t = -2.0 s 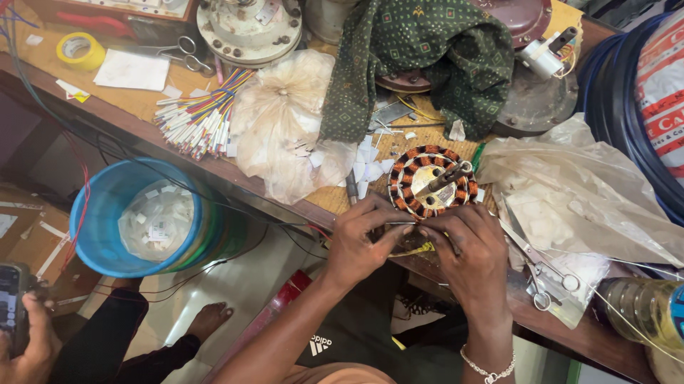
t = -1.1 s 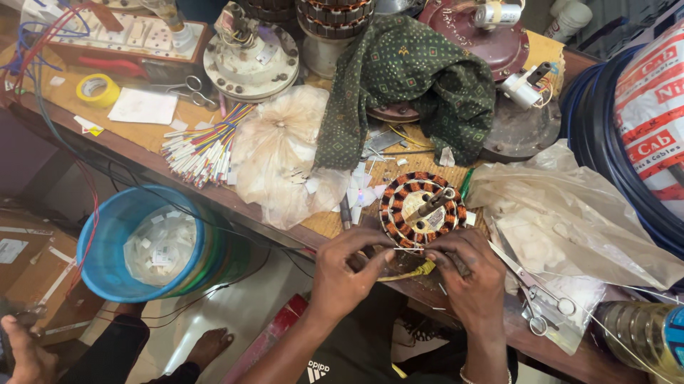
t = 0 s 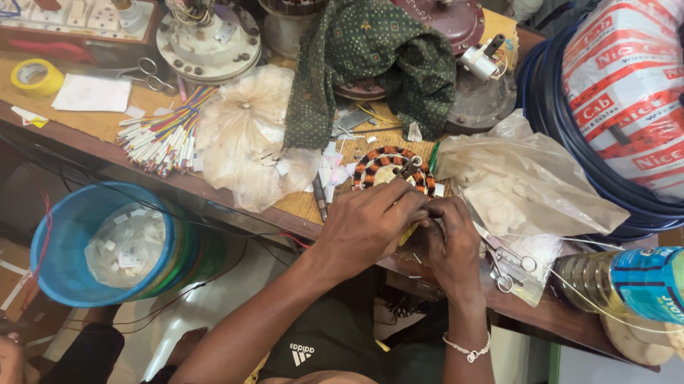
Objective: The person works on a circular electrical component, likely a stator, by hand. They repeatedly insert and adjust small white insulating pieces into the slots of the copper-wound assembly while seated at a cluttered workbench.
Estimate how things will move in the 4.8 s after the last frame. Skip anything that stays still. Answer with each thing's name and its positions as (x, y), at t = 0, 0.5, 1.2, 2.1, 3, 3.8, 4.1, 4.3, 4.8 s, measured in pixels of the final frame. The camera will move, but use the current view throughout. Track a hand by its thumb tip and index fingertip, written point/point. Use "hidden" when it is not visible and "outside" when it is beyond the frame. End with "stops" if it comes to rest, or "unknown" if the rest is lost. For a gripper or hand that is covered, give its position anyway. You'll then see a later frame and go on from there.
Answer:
left hand: (416, 216)/(418, 200) (415, 213)/(412, 196) (386, 217)/(384, 196) (381, 222)/(378, 214) (348, 126)/(352, 120) (368, 218)/(369, 207) stops
right hand: (424, 218)/(430, 208) (421, 213)/(427, 203) (426, 207)/(422, 202) (398, 225)/(400, 217) (406, 214)/(410, 207) (400, 225)/(405, 222) (397, 227)/(403, 223) stops

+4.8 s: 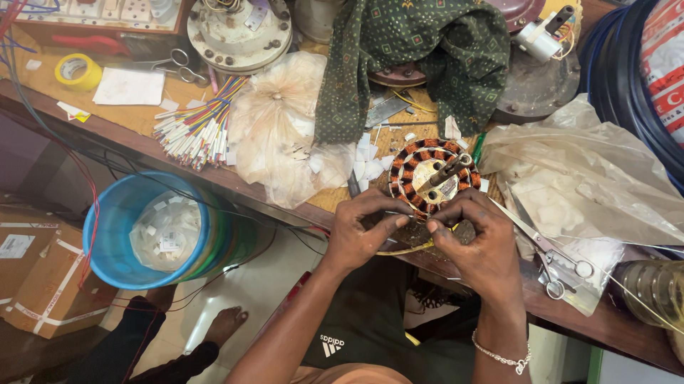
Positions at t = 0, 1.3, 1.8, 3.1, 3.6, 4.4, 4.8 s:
left hand: (404, 222)/(405, 209) (412, 226)/(410, 213) (412, 226)/(411, 214) (453, 227)/(458, 212) (491, 221)/(504, 203) (487, 202)/(500, 183) (463, 170)/(461, 153)
right hand: (432, 229)/(437, 221) (430, 228)/(436, 216) (429, 228)/(433, 218) (460, 226)/(474, 214) (485, 210)/(490, 192) (477, 204)/(479, 184) (469, 213)/(473, 198)

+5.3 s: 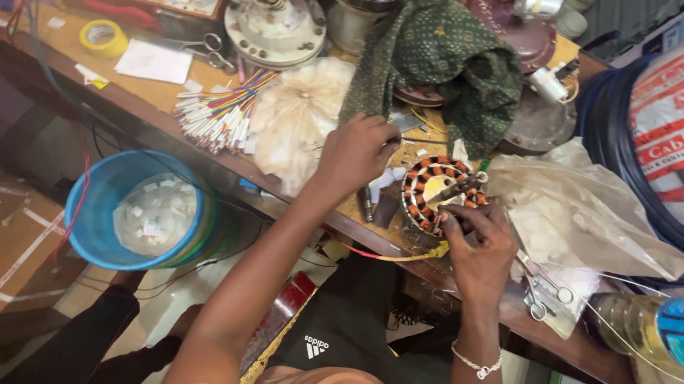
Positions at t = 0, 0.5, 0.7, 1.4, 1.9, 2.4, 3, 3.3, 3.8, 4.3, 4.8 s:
left hand: (396, 146)/(395, 137) (386, 143)/(390, 131) (384, 142)/(378, 132) (393, 241)/(396, 224) (397, 239)/(398, 223) (385, 232)/(395, 220) (381, 214)/(386, 206) (392, 220)/(398, 207) stops
right hand: (444, 216)/(452, 203) (478, 220)/(471, 217) (475, 220)/(466, 216) (417, 241)/(414, 232) (413, 247)/(410, 234) (413, 238)/(413, 227) (423, 228)/(426, 225) stops

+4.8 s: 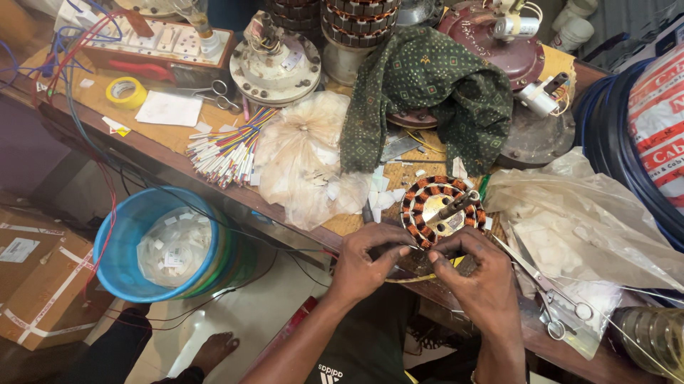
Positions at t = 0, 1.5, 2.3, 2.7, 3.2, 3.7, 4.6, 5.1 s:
left hand: (407, 251)/(409, 242) (409, 252)/(412, 242) (416, 255)/(416, 242) stops

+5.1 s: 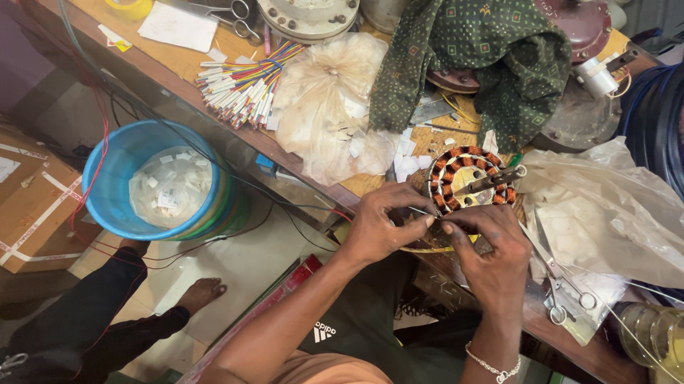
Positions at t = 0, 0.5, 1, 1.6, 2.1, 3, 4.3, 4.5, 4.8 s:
small white insulating sleeve: (422, 212) (427, 217) (430, 217) (430, 220) (442, 214) hidden hidden hidden hidden
left hand: (427, 222)/(430, 210) (432, 226)/(433, 212) (433, 223)/(434, 210) (435, 227)/(435, 214) (419, 217)/(423, 205) (485, 224)/(491, 204) (425, 198)/(425, 186) (431, 204)/(436, 188) (430, 198)/(432, 187)
right hand: (448, 225)/(451, 214) (448, 229)/(454, 215) (451, 225)/(455, 216) (451, 228)/(457, 215) (462, 222)/(468, 216) (489, 225)/(502, 211) (493, 221)/(502, 215) (500, 208)/(502, 205) (497, 200)/(499, 196)

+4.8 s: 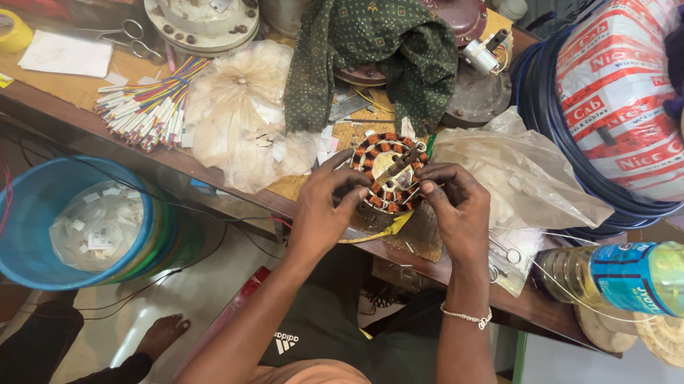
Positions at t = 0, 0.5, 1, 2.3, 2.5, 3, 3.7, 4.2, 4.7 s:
copper-wound stator with shaft: (390, 173) (395, 166) (393, 169) (396, 169) (393, 166) (399, 167) (402, 159) (401, 164) (395, 162)
left hand: (364, 191)/(364, 180) (416, 206)/(416, 188) (390, 220)/(398, 190) (393, 214)/(397, 183) (415, 213)/(414, 188) (421, 205)/(420, 188) (428, 198)/(435, 186) (421, 190)/(424, 168) (416, 209)/(421, 186)
right hand: (424, 183)/(425, 179) (430, 187)/(434, 187) (409, 208)/(411, 198) (414, 207)/(419, 201) (416, 206)/(420, 198) (419, 207)/(421, 194) (421, 206)/(433, 186) (432, 192)/(435, 187) (433, 193)/(435, 200)

